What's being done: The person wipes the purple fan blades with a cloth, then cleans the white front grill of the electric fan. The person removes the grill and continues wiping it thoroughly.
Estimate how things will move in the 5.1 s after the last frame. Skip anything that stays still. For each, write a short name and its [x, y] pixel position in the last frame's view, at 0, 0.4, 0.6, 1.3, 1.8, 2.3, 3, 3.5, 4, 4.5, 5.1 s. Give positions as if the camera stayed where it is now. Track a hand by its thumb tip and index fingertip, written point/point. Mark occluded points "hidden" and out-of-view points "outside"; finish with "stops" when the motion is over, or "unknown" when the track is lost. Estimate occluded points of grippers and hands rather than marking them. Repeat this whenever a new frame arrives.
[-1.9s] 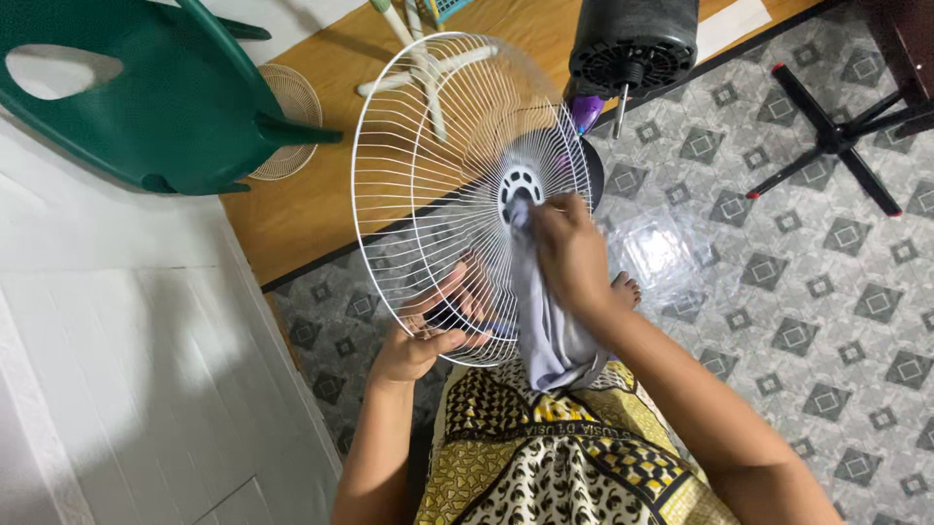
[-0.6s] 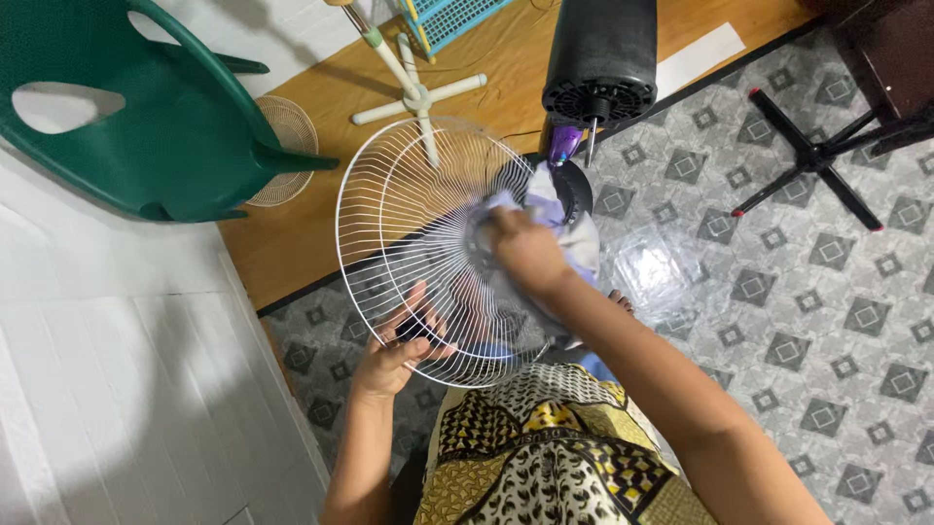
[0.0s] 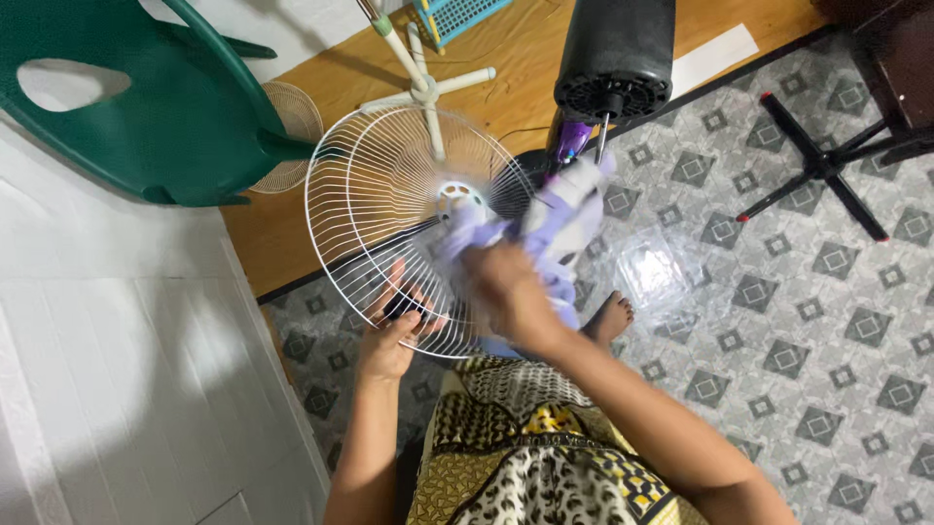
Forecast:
white wire fan grill: [423, 233] [457, 241] [455, 239] [443, 220] [486, 250] [457, 231] [454, 235] [460, 245] [455, 248] [448, 218] [482, 242]
lavender and white cloth: [543, 241] [560, 242] [531, 240] [563, 327] [597, 323] [613, 287] [544, 231] [561, 235] [560, 225] [576, 288] [606, 303]
small black fan lock nut: [401, 305] [415, 309] [414, 303] [389, 319] [377, 303] [383, 299] [403, 308] [407, 312] [398, 309] [375, 305] [372, 280]
left hand: [414, 318]/[400, 263] [422, 327]/[422, 271] [426, 315]/[438, 278] [393, 333]/[378, 270] [293, 305]/[373, 264] [378, 287]/[387, 256] [400, 299]/[405, 269] [414, 304]/[421, 273] [403, 306]/[409, 276] [361, 301]/[367, 268] [338, 250]/[384, 234]
right hand: [500, 283]/[489, 260] [500, 259]/[488, 224] [468, 322]/[449, 295] [589, 264]/[564, 257] [631, 286]/[621, 269] [627, 218]/[626, 209] [466, 271]/[451, 241] [484, 251]/[480, 233] [498, 239]/[495, 224] [605, 240]/[576, 241] [618, 259]/[603, 251]

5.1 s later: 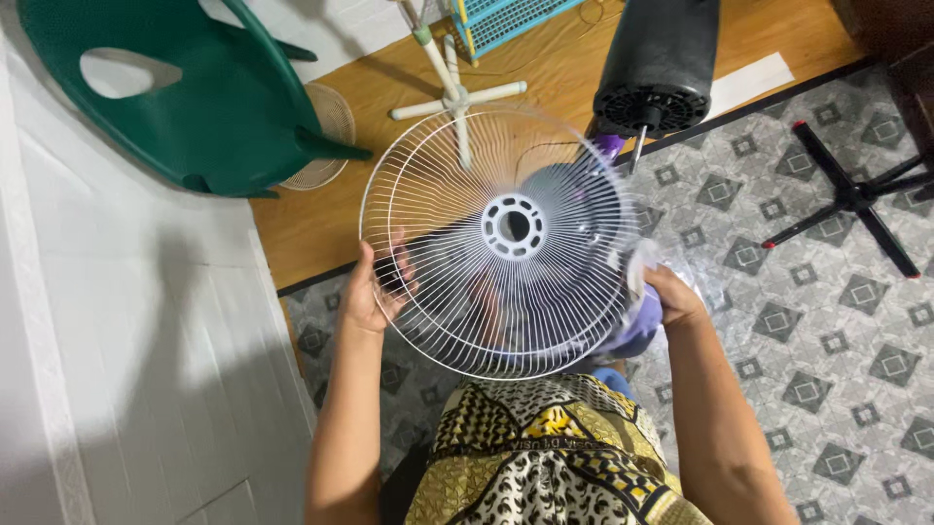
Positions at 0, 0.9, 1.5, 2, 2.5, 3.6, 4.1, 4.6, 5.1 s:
white wire fan grill: [499, 241] [496, 243] [507, 232] [492, 249] [498, 265] [495, 238] [494, 257] [464, 237] [487, 269]
lavender and white cloth: [620, 309] [546, 243] [552, 230] [554, 272] [546, 272] [595, 281] [599, 281] [615, 261] [558, 203]
small black fan lock nut: [390, 271] [442, 301] [449, 299] [430, 299] [426, 314] [395, 298] [390, 290] [384, 291] [410, 308]
left hand: [358, 239]/[404, 227] [436, 288]/[438, 268] [441, 282]/[445, 259] [436, 290]/[443, 271] [434, 305]/[443, 288] [379, 290]/[393, 266] [336, 255]/[416, 257] [342, 269]/[392, 253] [372, 286]/[417, 269]
right hand: [635, 265]/[620, 257] [477, 257]/[475, 217] [474, 281]/[465, 255] [560, 237]/[558, 212] [487, 284]/[486, 251] [664, 245]/[600, 244] [669, 232]/[599, 234] [637, 227]/[633, 225] [500, 276]/[503, 254]

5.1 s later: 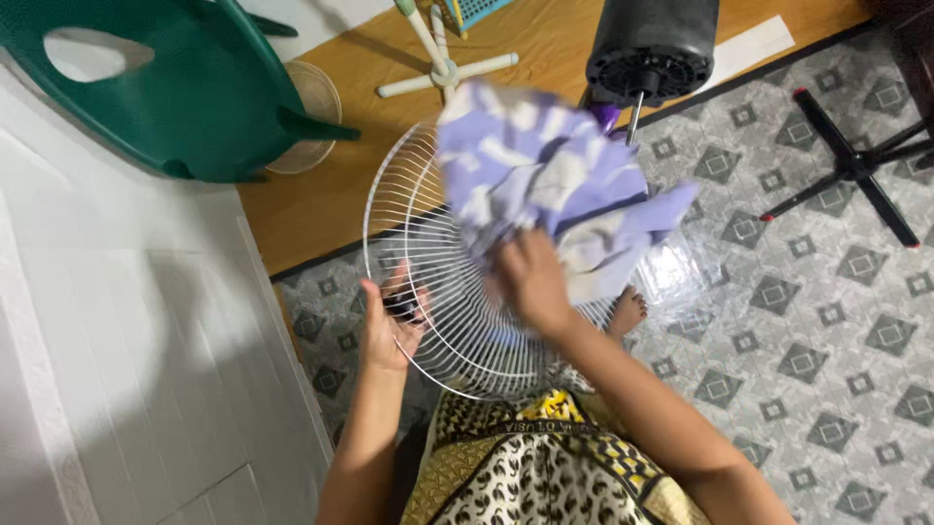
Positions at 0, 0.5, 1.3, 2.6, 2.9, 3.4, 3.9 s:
white wire fan grill: [479, 260] [475, 265] [495, 300] [453, 254] [465, 226] [499, 236] [474, 234]
lavender and white cloth: [547, 190] [552, 235] [529, 221] [571, 265] [584, 302] [613, 310] [596, 281]
small black fan lock nut: [403, 302] [414, 305] hidden [405, 293] [368, 301] [372, 271] [397, 293]
left hand: [363, 281]/[408, 262] [375, 276]/[424, 265] [446, 285]/[469, 294] [373, 270]/[400, 235] [328, 286]/[354, 246] [337, 246]/[382, 234] [382, 266]/[400, 250]
right hand: [492, 266]/[494, 244] [492, 263]/[495, 257] [456, 276]/[454, 251] [571, 261]/[565, 250] [635, 250]/[587, 253] [651, 266]/[625, 259] [602, 229]/[598, 220]

